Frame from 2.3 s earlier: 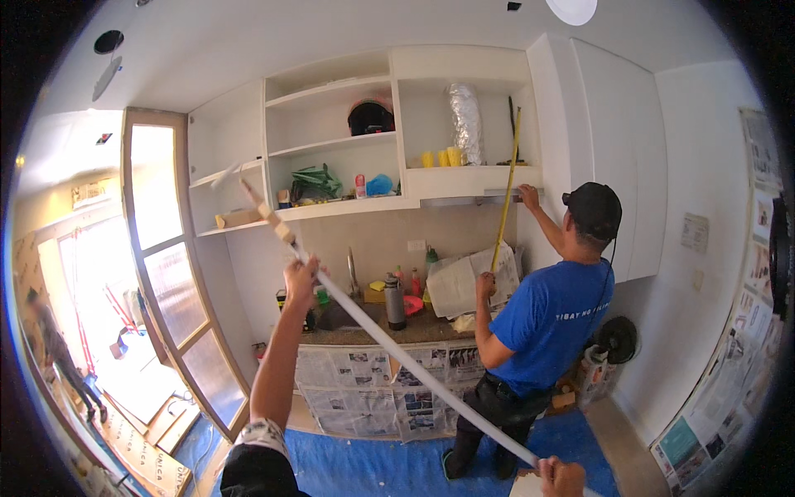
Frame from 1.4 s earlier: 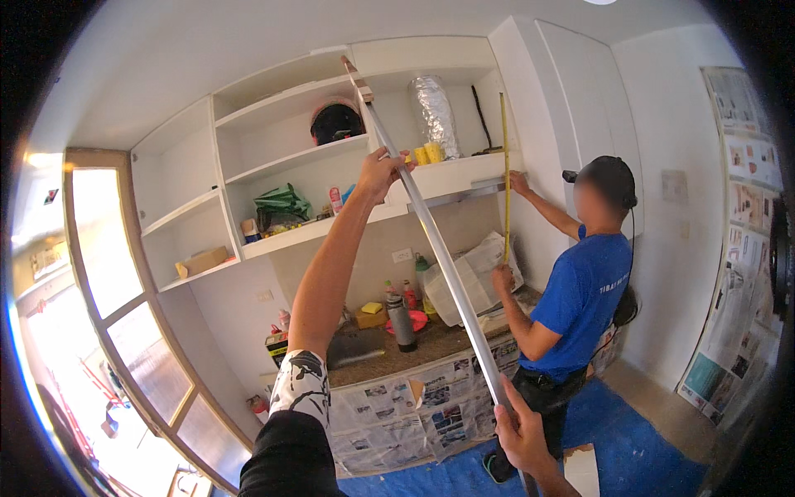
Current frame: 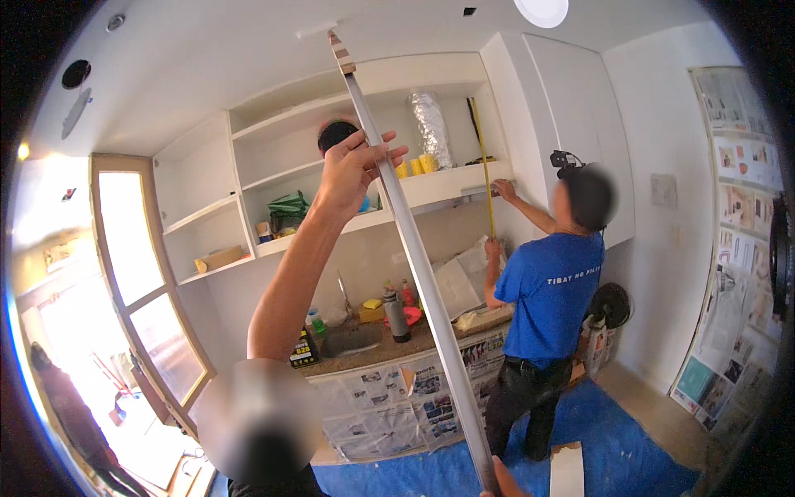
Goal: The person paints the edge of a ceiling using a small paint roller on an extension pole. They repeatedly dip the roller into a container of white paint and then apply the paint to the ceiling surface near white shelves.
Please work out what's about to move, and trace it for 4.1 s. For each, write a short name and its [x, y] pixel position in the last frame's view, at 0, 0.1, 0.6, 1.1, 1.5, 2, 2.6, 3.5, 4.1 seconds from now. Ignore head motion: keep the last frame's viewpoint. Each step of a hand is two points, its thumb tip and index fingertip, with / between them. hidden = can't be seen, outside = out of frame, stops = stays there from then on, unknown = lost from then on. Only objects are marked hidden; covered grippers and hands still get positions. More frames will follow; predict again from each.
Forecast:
paint roller on silver extension pole: [414, 248] [422, 240] [459, 276] [518, 319] [529, 336] [424, 262] [389, 240] [375, 241] [363, 239]
left hand: [383, 148]/[385, 135] [386, 136]/[388, 122] [386, 104]/[391, 99] [401, 65]/[401, 64] [394, 51]/[402, 56] [365, 103]/[369, 102] [358, 137]/[359, 136] [351, 156]/[352, 156] [341, 153]/[343, 151]
right hand: [484, 491]/[497, 455] outside/[510, 474] outside unknown

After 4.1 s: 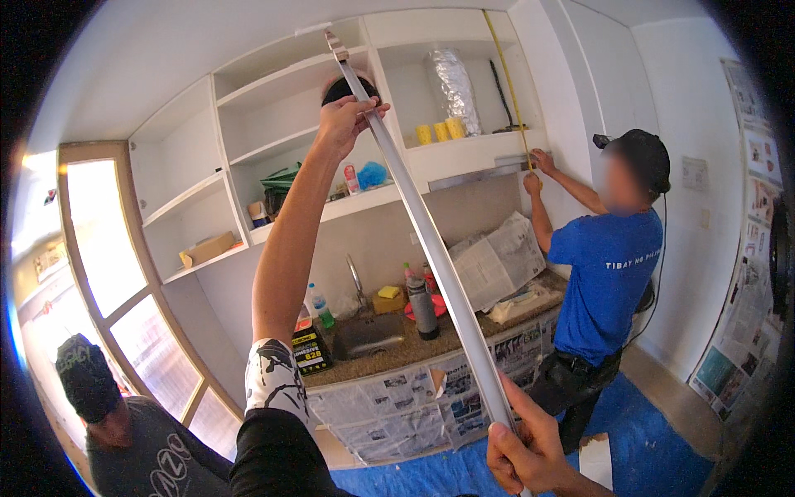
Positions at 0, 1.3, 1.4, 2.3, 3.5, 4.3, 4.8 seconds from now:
paint roller on silver extension pole: [429, 234] [467, 315] [492, 372] hidden hidden [413, 267] [451, 322]
left hand: [372, 101]/[372, 99] [354, 30]/[363, 35] [350, 11]/[358, 20] unknown
right hand: [498, 432]/[500, 376] outside unknown

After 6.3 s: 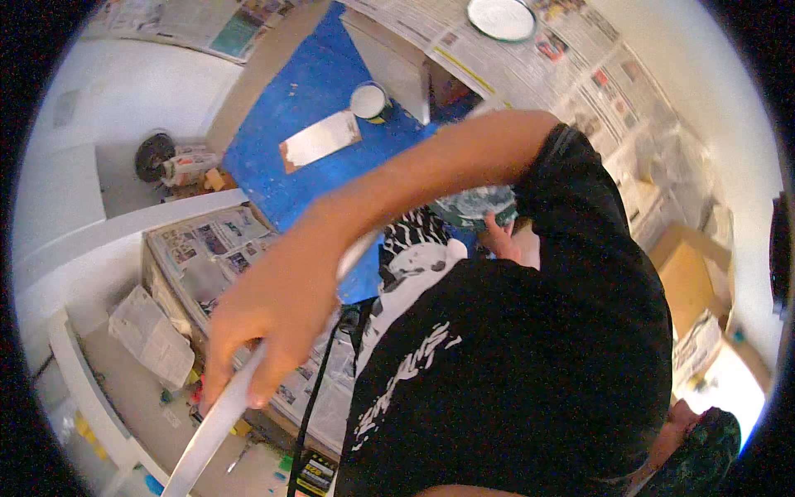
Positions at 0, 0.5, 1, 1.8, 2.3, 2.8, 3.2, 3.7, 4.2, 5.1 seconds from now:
paint roller on silver extension pole: [224, 416] [149, 393] [110, 382] [149, 429] [109, 483] [89, 431] [93, 432] [92, 429] [76, 429] hidden
right hand: [274, 419]/[230, 415] [189, 377]/[168, 360] [152, 360]/[150, 353] [151, 374]/[135, 380] [137, 335]/[113, 337] [124, 343]/[108, 345] [115, 386]/[105, 384] [108, 391]/[99, 388] [114, 362]/[99, 360] [129, 230]/[107, 250]

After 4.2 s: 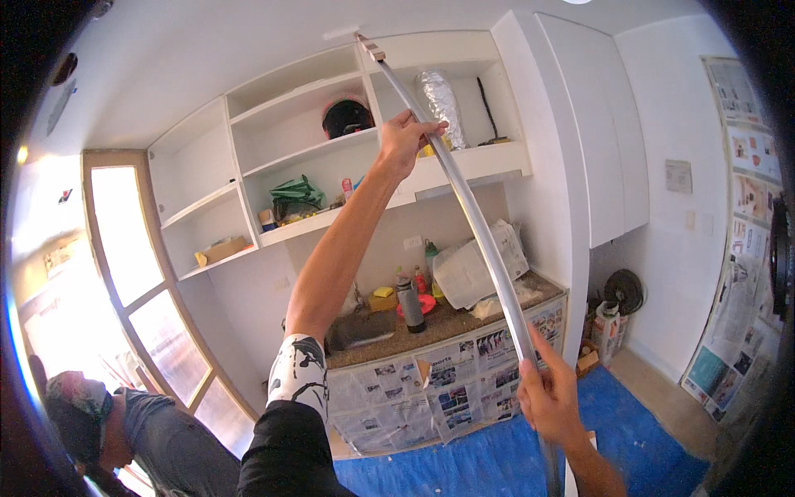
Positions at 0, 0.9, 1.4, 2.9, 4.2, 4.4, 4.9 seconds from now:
paint roller on silver extension pole: [478, 224] [551, 293] [461, 218] hidden [506, 235] [482, 223] [503, 220]
left hand: [435, 124]/[432, 116] [470, 104]/[466, 97] [420, 122]/[419, 120] unknown
right hand: [524, 369]/[529, 331] outside/[596, 490] [506, 352]/[510, 316] unknown

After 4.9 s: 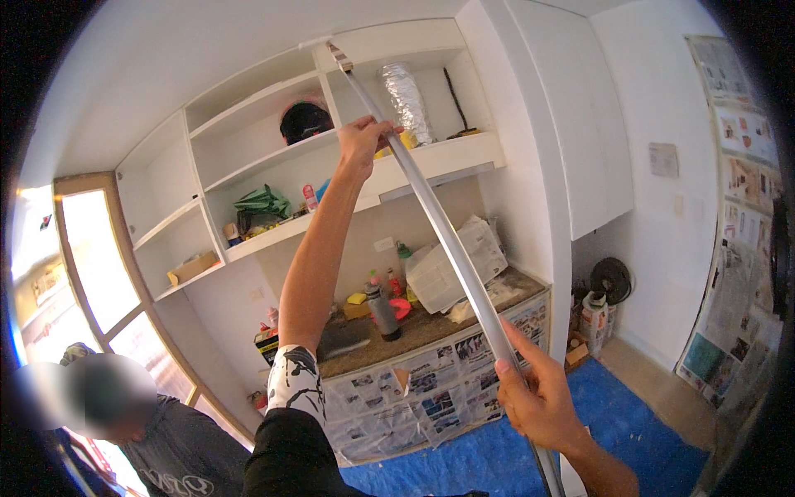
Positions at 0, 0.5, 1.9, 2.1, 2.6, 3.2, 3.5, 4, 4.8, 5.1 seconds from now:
paint roller on silver extension pole: [443, 230] [456, 214] hidden hidden [708, 464] [466, 223] [453, 191] [714, 292] hidden hidden
left hand: [390, 122]/[389, 121] [402, 109]/[394, 109] unknown
right hand: [500, 372]/[502, 328] [511, 328]/[508, 291] unknown

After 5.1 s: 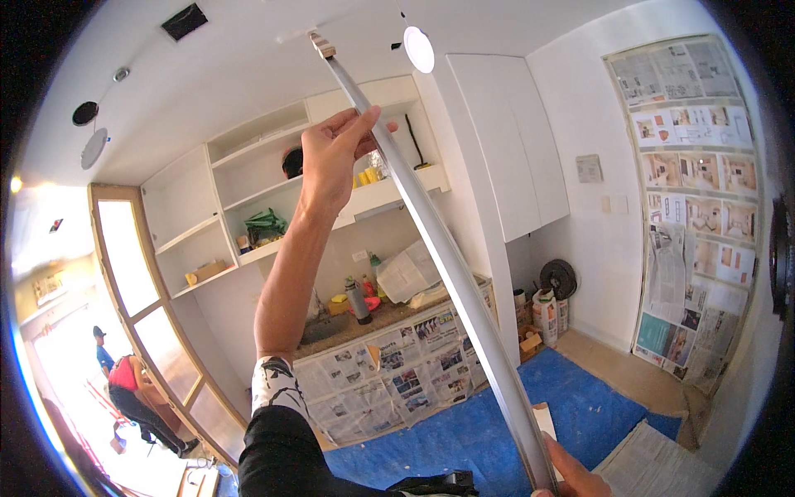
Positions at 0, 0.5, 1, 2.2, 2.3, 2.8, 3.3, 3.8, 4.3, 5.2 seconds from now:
paint roller on silver extension pole: [437, 239] [438, 241] [468, 239] [492, 193] [502, 190] [545, 187] [557, 190] [538, 191] [490, 194] [537, 191]
left hand: [372, 112]/[377, 113] [384, 133]/[385, 132] [406, 122]/[407, 121] [458, 132]/[455, 130] [466, 129]/[462, 128] [499, 116]/[496, 117] [509, 112]/[504, 113] [492, 118]/[488, 116] [450, 132]/[448, 131] [490, 117]/[488, 118]
right hand: [537, 495]/[546, 439] [530, 461]/[536, 408] [555, 464]/[560, 412] [549, 311]/[550, 287] [565, 319]/[563, 295] [621, 375]/[615, 345] [634, 390]/[624, 361] [615, 384]/[607, 354] [546, 304]/[543, 279] [615, 391]/[609, 363]

